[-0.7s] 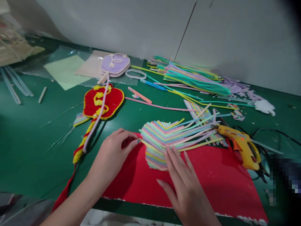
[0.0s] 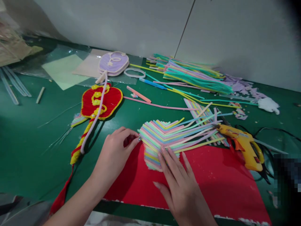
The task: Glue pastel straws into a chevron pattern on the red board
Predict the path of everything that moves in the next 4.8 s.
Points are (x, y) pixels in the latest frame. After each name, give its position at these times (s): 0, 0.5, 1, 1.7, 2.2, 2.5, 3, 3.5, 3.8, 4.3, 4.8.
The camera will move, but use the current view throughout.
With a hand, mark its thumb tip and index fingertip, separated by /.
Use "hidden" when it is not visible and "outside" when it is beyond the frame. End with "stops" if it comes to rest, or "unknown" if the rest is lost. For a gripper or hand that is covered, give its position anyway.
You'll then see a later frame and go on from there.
yellow hot glue gun: (242, 141) (242, 141) (242, 141) (246, 141) (247, 135) (270, 132) (259, 139) stops
left hand: (138, 137)/(139, 138) (136, 140)/(137, 134) (159, 172)/(155, 145) (160, 166)/(165, 146) (160, 165)/(166, 146) (160, 165)/(166, 146) (143, 154)/(144, 132) (144, 162)/(144, 139) (146, 163)/(141, 137) (149, 163)/(146, 137) (164, 176)/(165, 147)
right hand: (158, 179)/(158, 154) (158, 177)/(158, 154) (163, 176)/(157, 154) (246, 151)/(248, 145) (257, 147)/(247, 149) (276, 144)/(266, 147) (232, 153)/(231, 135) (159, 177)/(157, 151) (159, 176)/(156, 152) (158, 177)/(157, 152) (180, 169)/(176, 146)

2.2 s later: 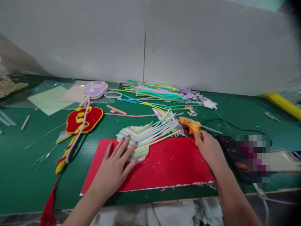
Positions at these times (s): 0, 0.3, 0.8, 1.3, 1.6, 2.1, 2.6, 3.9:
yellow hot glue gun: (193, 126) (206, 121) (202, 127) stops
left hand: (134, 160)/(138, 144) (134, 160)/(138, 144) (119, 152)/(119, 136) (122, 160)/(121, 142) (123, 160)/(118, 140) (125, 159)/(122, 140) (137, 166)/(136, 144) (143, 142)/(145, 147)
right hand: (197, 132)/(196, 135) (209, 128)/(209, 132) (176, 137)/(177, 126) (134, 170)/(131, 149) (135, 169)/(131, 150) (134, 170)/(131, 150) (150, 159)/(145, 142) (154, 141)/(152, 143)

